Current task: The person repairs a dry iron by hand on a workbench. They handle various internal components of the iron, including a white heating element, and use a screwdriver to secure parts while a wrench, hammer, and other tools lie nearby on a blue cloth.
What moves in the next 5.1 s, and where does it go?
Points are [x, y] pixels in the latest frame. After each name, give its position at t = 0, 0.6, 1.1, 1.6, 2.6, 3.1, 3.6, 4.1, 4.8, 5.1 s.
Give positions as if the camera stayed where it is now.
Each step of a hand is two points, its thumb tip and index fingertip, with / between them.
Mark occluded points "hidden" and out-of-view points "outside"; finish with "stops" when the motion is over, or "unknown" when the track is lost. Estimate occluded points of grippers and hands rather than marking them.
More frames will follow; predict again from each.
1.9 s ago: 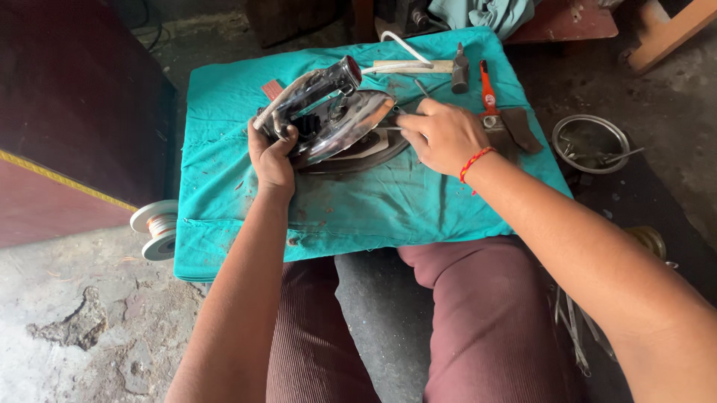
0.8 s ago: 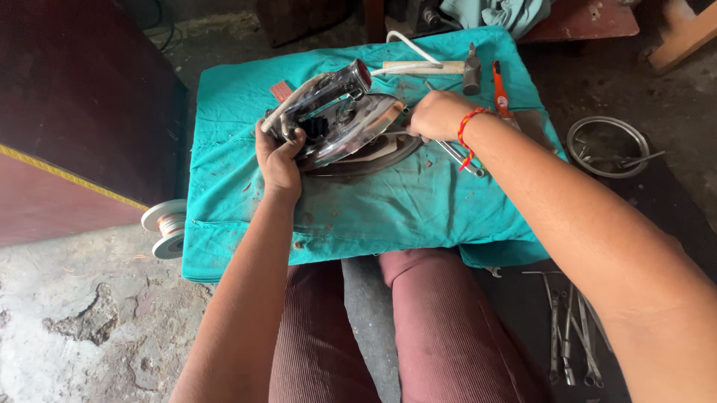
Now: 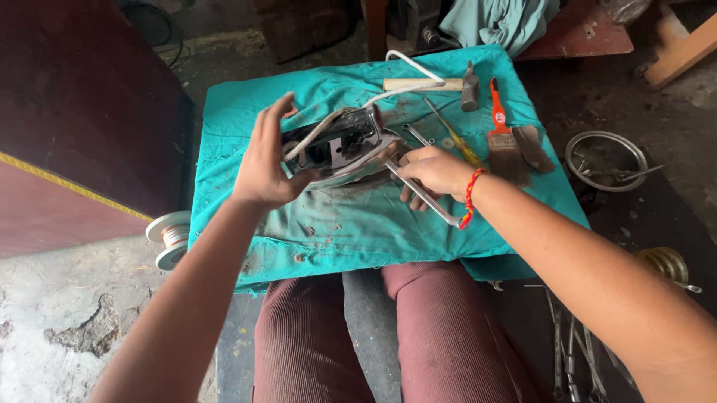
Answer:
chrome iron cover with black handle and cord: [339, 147] [328, 126] [322, 131] stops
long offset ring wrench: [421, 193] [420, 187] [352, 201] [372, 214] [415, 107] [349, 204] [418, 109] [416, 181] [410, 169] [430, 103]
left hand: [316, 174]/[289, 94] [301, 122]/[295, 104] [294, 132]/[277, 120] [284, 142]/[272, 134] stops
right hand: [401, 171]/[397, 181] [404, 170]/[399, 178] [358, 181]/[346, 179] [366, 172]/[356, 180] [375, 139]/[381, 135] [360, 162]/[356, 171] [376, 142]/[376, 138] [378, 160]/[378, 173] [381, 140]/[382, 153] [387, 134]/[395, 126]

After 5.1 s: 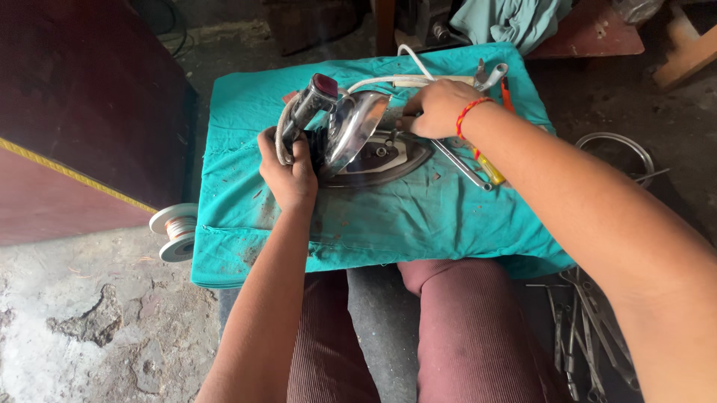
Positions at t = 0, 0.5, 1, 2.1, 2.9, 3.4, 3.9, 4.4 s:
long offset ring wrench: [446, 97] [431, 102] [420, 95] [428, 144] [396, 83] [398, 96] [419, 139] [405, 155]
right hand: [402, 128]/[409, 120] [389, 138]/[391, 129] [384, 135]/[387, 129] [390, 142]/[402, 154] [364, 130]/[365, 128] [365, 132]/[362, 130] [375, 130]/[373, 127] [380, 156]/[387, 150]

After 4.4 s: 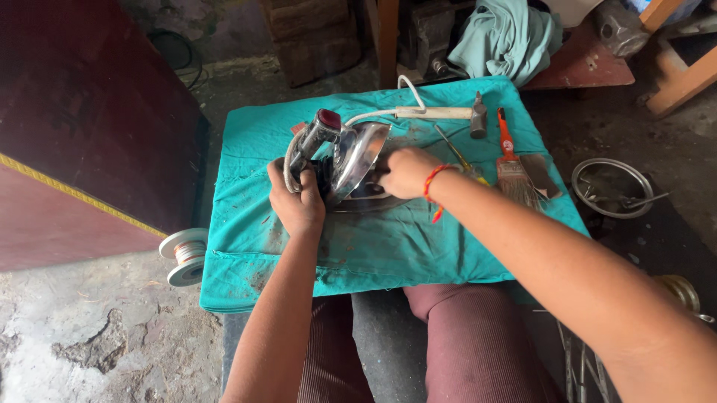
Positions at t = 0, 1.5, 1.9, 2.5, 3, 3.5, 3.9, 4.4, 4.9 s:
chrome iron cover with black handle and cord: [342, 158] [343, 157] [343, 157] [341, 156] [340, 156] [342, 156] [353, 156] [359, 171] [366, 171]
long offset ring wrench: [406, 181] [391, 225] [397, 175] [402, 209] [338, 236] [370, 228] [451, 170] [460, 169] [460, 169]
left hand: [304, 166]/[291, 161] [304, 165]/[291, 160] [305, 165]/[291, 160] [303, 166]/[290, 160] [303, 167]/[289, 159] [305, 164]/[292, 160] [314, 163]/[284, 150] [348, 174]/[295, 150] [344, 179]/[308, 139]
right hand: [382, 182]/[389, 177] [364, 196]/[359, 214] [386, 179]/[384, 193] [377, 189]/[373, 196] [347, 183]/[340, 195] [360, 190]/[358, 194] [451, 174]/[441, 159] [403, 184]/[418, 153] [409, 188]/[423, 169]

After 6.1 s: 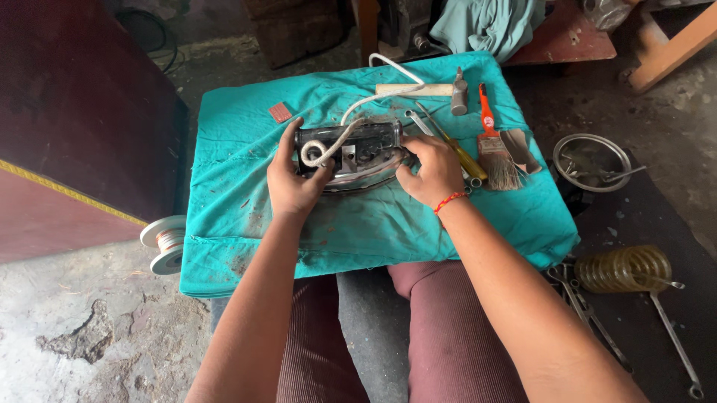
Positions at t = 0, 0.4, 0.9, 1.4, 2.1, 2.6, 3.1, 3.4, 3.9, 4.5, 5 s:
chrome iron cover with black handle and cord: [352, 156] [352, 153] [351, 153] [352, 155] [350, 154] [350, 154] [351, 155] [350, 154] [347, 152] [344, 148] [328, 141]
left hand: [328, 166]/[299, 122] [324, 191]/[307, 135] [321, 173]/[309, 136] [320, 172]/[309, 140] [313, 169]/[295, 127] [309, 171]/[302, 133] [309, 170]/[299, 130] [307, 169]/[301, 133] [318, 163]/[298, 128] [313, 143]/[296, 136] [295, 140]/[280, 122]
right hand: [402, 165]/[397, 143] [403, 164]/[397, 142] [393, 171]/[395, 148] [390, 171]/[397, 146] [389, 175]/[394, 151] [390, 173]/[389, 152] [390, 172]/[389, 151] [388, 174]/[387, 153] [393, 170]/[394, 150] [414, 145]/[413, 131] [412, 146]/[415, 131]

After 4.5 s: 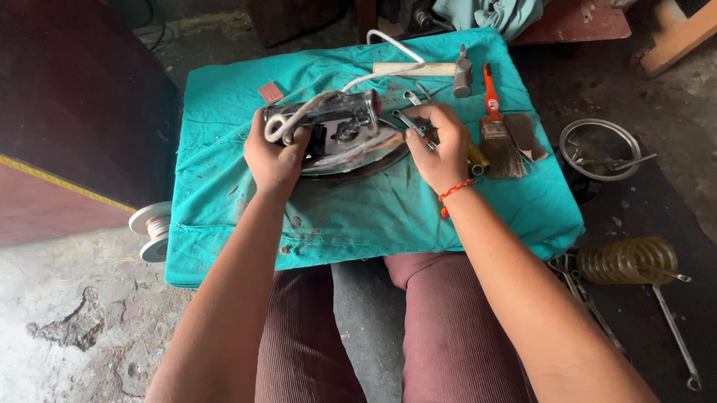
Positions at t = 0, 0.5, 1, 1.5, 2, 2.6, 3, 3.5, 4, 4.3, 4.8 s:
chrome iron cover with black handle and cord: [336, 132] [319, 124] [315, 118] [336, 134] [338, 139] stops
left hand: [303, 127]/[284, 119] [284, 124]/[267, 104] [284, 117]/[265, 93] [303, 134]/[277, 122] [317, 141]/[284, 110] [322, 140]/[279, 96] [318, 144]/[281, 95] [319, 145]/[290, 105] [315, 177]/[304, 120] [308, 186]/[302, 122] [304, 182]/[303, 121]
right hand: [410, 129]/[409, 114] [407, 130]/[411, 113] [395, 147]/[392, 130] [394, 145]/[388, 110] [404, 142]/[391, 120] [405, 140]/[391, 122] [400, 145]/[392, 126] [387, 157]/[380, 138] [380, 163]/[375, 137] stops

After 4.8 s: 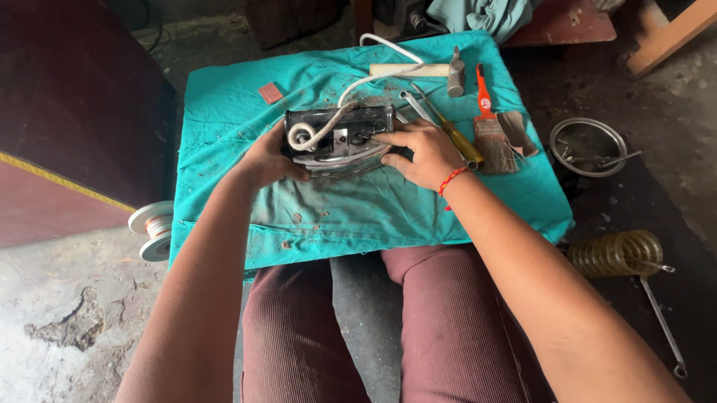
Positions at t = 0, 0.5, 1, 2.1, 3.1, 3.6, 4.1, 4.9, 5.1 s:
long offset ring wrench: [437, 129] [437, 129] [437, 129] [435, 133] [461, 120] [470, 121] stops
small round washer: hidden hidden hidden hidden [422, 126] [348, 141] [346, 141] [344, 138] hidden
left hand: [309, 180]/[308, 121] [315, 180]/[308, 120] [323, 160]/[310, 121] [320, 163]/[291, 107] [325, 159]/[287, 110] [327, 157]/[288, 114] [326, 157]/[299, 123] stops
right hand: [383, 162]/[375, 138] [387, 161]/[377, 138] [391, 163]/[377, 138] [435, 136]/[446, 135] [418, 131]/[422, 125] [355, 144]/[354, 143] [346, 143]/[346, 145] [352, 149]/[347, 140] [342, 142]/[347, 135]

